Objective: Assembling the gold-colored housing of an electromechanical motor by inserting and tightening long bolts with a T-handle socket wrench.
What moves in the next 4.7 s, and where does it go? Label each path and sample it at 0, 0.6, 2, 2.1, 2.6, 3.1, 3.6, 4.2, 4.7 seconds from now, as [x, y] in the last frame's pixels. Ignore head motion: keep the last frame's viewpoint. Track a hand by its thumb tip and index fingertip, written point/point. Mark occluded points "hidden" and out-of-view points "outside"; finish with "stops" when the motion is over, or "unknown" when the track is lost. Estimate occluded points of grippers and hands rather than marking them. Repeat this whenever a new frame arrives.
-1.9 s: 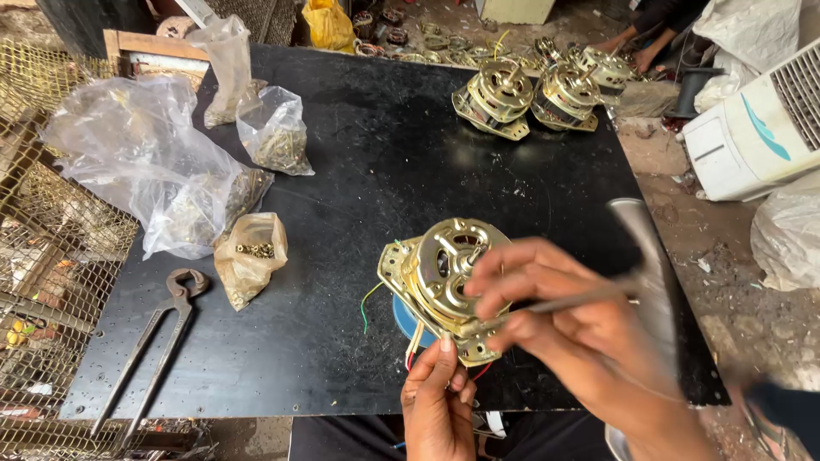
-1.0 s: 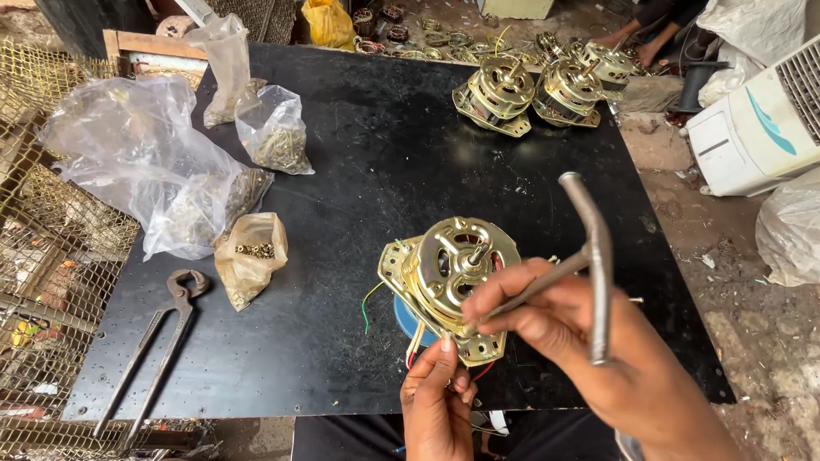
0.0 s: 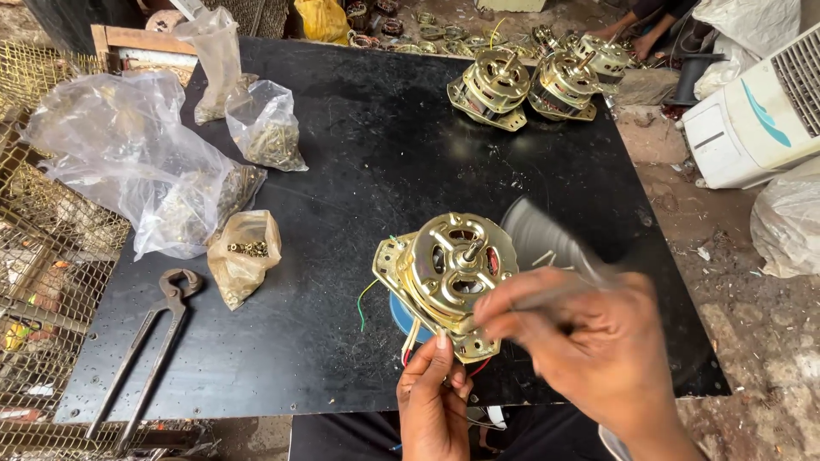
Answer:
gold motor with colored wires: [448, 277] [450, 279] [447, 277] [447, 282] [432, 292] [439, 291] [437, 295] stops
steel T-handle socket wrench: [551, 296] [556, 281] [615, 251] [577, 259] [533, 320] [566, 252] [539, 252] [523, 262] [511, 281]
left hand: [441, 340]/[455, 332] [444, 342]/[454, 333] [358, 316]/[371, 320] [371, 321]/[386, 327] [338, 307]/[357, 301] [377, 357]/[404, 352] [409, 359]/[416, 352] [422, 352]/[435, 345] [398, 336]/[432, 342]
right hand: [508, 309]/[500, 315] [510, 301]/[493, 310] [583, 276]/[555, 274] [555, 264]/[538, 263] [520, 341]/[510, 349] [528, 290]/[504, 295] [494, 286]/[473, 293] [479, 294]/[459, 303] [475, 313]/[459, 311]

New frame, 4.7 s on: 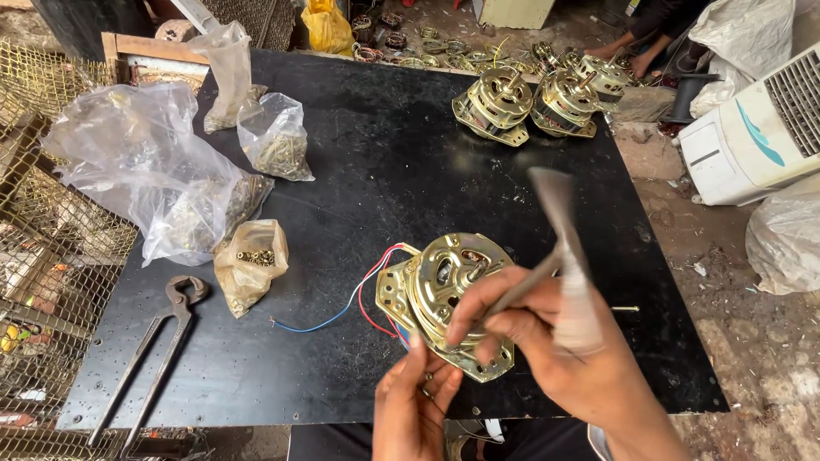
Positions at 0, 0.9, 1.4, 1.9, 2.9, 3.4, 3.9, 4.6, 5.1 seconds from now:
gold motor with colored wires: [446, 300] [448, 300] [447, 299] [454, 297] [461, 294] [461, 300] [463, 302] [456, 296] [456, 295]
steel T-handle socket wrench: [523, 287] [527, 296] [566, 314] [563, 307] [552, 306] [547, 305] [556, 324] [632, 295] [629, 295]
left hand: [405, 337]/[438, 344] [421, 343]/[444, 354] [422, 342]/[441, 350] [421, 342]/[437, 356] [425, 343]/[438, 354] [428, 344]/[443, 355] [425, 337]/[438, 357] [444, 361]/[449, 373] [382, 364]/[396, 348]
right hand: [486, 317]/[470, 315] [478, 318]/[480, 293] [493, 333]/[484, 347] [518, 324]/[494, 338] [514, 317]/[498, 324] [507, 314]/[497, 316] [494, 328]/[479, 331] [607, 289]/[601, 297] [578, 301]/[571, 308]

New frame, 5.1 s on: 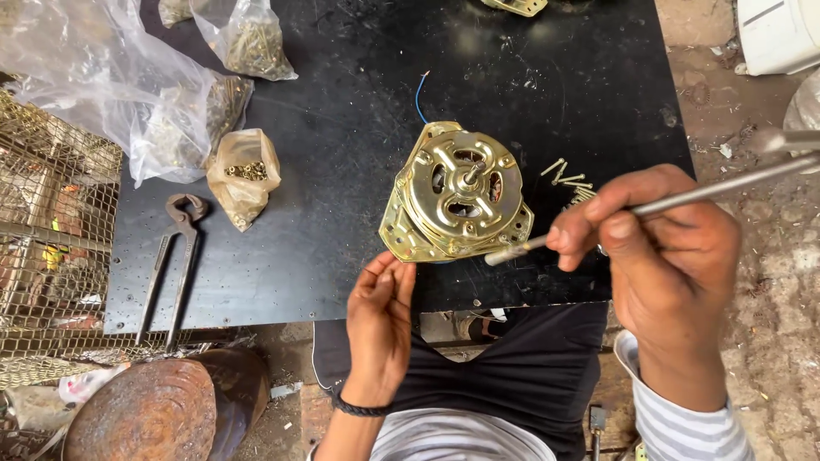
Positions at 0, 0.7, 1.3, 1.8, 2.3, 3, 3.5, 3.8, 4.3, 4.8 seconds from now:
steel T-handle socket wrench: [679, 200] [616, 197] [616, 203] [570, 203] [553, 190] [561, 207] [551, 211] [562, 216] [585, 248] [559, 223]
left hand: [380, 268]/[394, 250] [428, 266]/[441, 265] [439, 262]/[450, 259] [445, 263]/[456, 257] [415, 252]/[447, 253] [414, 251]/[436, 249] [413, 254]/[442, 248] stops
right hand: [610, 206]/[598, 215] [549, 210]/[537, 208] [545, 224]/[529, 221] [513, 222]/[497, 219] [493, 220]/[476, 218] [474, 223]/[476, 206] [478, 238]/[473, 246] [486, 228]/[483, 233] [480, 237]/[478, 227] [493, 237]/[479, 244]

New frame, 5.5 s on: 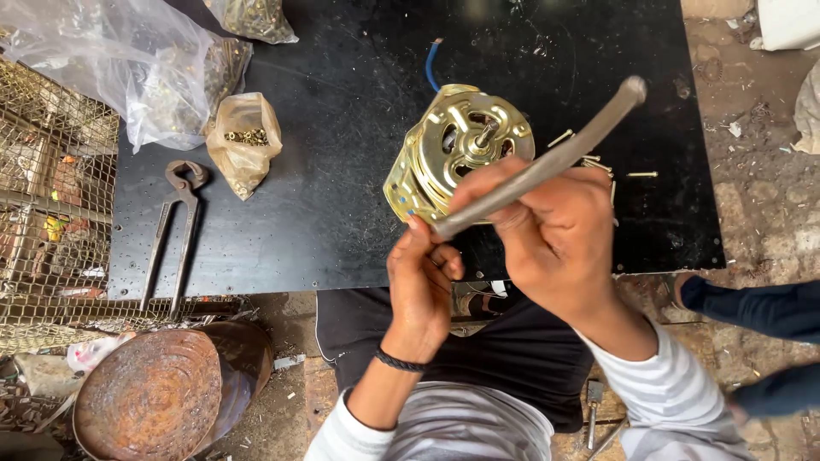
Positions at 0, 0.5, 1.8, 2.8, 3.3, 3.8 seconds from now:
gold motor with colored wires: [461, 154] [475, 166] [495, 137] [391, 212] [455, 203] [465, 196]
steel T-handle socket wrench: [519, 188] [581, 267] [578, 189] [576, 229] [709, 306] [612, 294]
left hand: [408, 222]/[438, 232] [469, 175]/[408, 114] [512, 186]/[486, 81] [413, 242]/[366, 175] [472, 228]/[447, 164] [489, 209]/[457, 156]
right hand: [488, 193]/[467, 198] [534, 242]/[543, 215] [563, 110]/[580, 108] [550, 227]/[550, 217] [737, 319]/[708, 325] [711, 381]/[651, 358]

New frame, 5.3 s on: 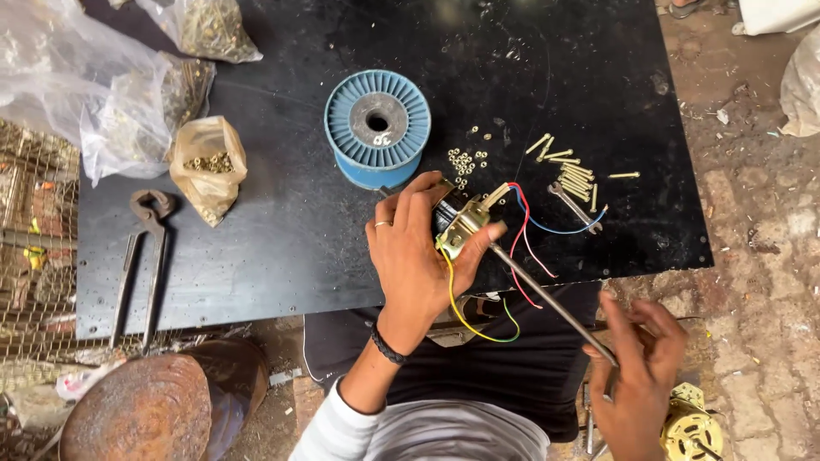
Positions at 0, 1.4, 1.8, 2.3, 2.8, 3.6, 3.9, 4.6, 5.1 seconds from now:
gold motor with colored wires: [455, 220] [451, 223] [446, 221] [449, 222] [442, 211] [420, 219] [424, 211] [439, 221] [430, 212]
steel T-handle socket wrench: [557, 307] [528, 285] [542, 283] [527, 280] [542, 277] [510, 274] [519, 282] stops
left hand: [500, 232]/[444, 191] [467, 243]/[447, 184] [462, 237]/[442, 179] [464, 239]/[445, 181] [460, 229]/[440, 172] [433, 236]/[417, 181] [442, 234]/[417, 175] [451, 249]/[436, 190] [449, 233]/[424, 177]
right hand: [589, 341]/[599, 300] [560, 349]/[552, 314] [584, 360]/[608, 297] [572, 324]/[562, 298] [593, 317]/[665, 298] [554, 339]/[588, 302] [587, 343]/[618, 307] [564, 313]/[537, 303] [529, 380]/[573, 322]

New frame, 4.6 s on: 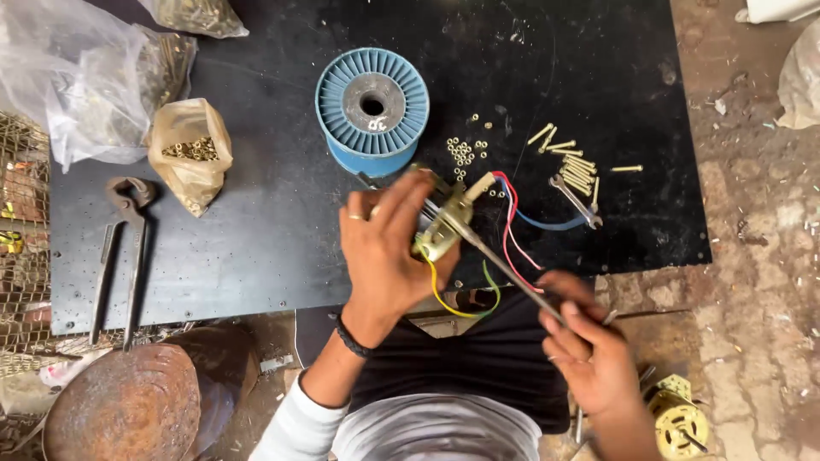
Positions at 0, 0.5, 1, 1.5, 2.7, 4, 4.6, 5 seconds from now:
gold motor with colored wires: [436, 220] [426, 211] [423, 222] [416, 217] [424, 216] [427, 216] [419, 199] [414, 189]
steel T-handle socket wrench: [515, 277] [512, 281] [500, 288] [509, 280] [506, 269] [511, 270] [532, 254] [529, 247]
left hand: [447, 248]/[432, 188] [446, 232]/[420, 175] [432, 242]/[420, 185] [434, 236]/[412, 181] [438, 233]/[417, 179] [440, 233]/[418, 179] [435, 217]/[411, 163] [436, 209]/[407, 157]
right hand: [560, 312]/[533, 302] [524, 381]/[571, 326] [552, 316]/[540, 284] [551, 335]/[574, 317] [547, 314]/[553, 291] [546, 316]/[550, 293] [584, 281]/[619, 247] [573, 305]/[544, 276]

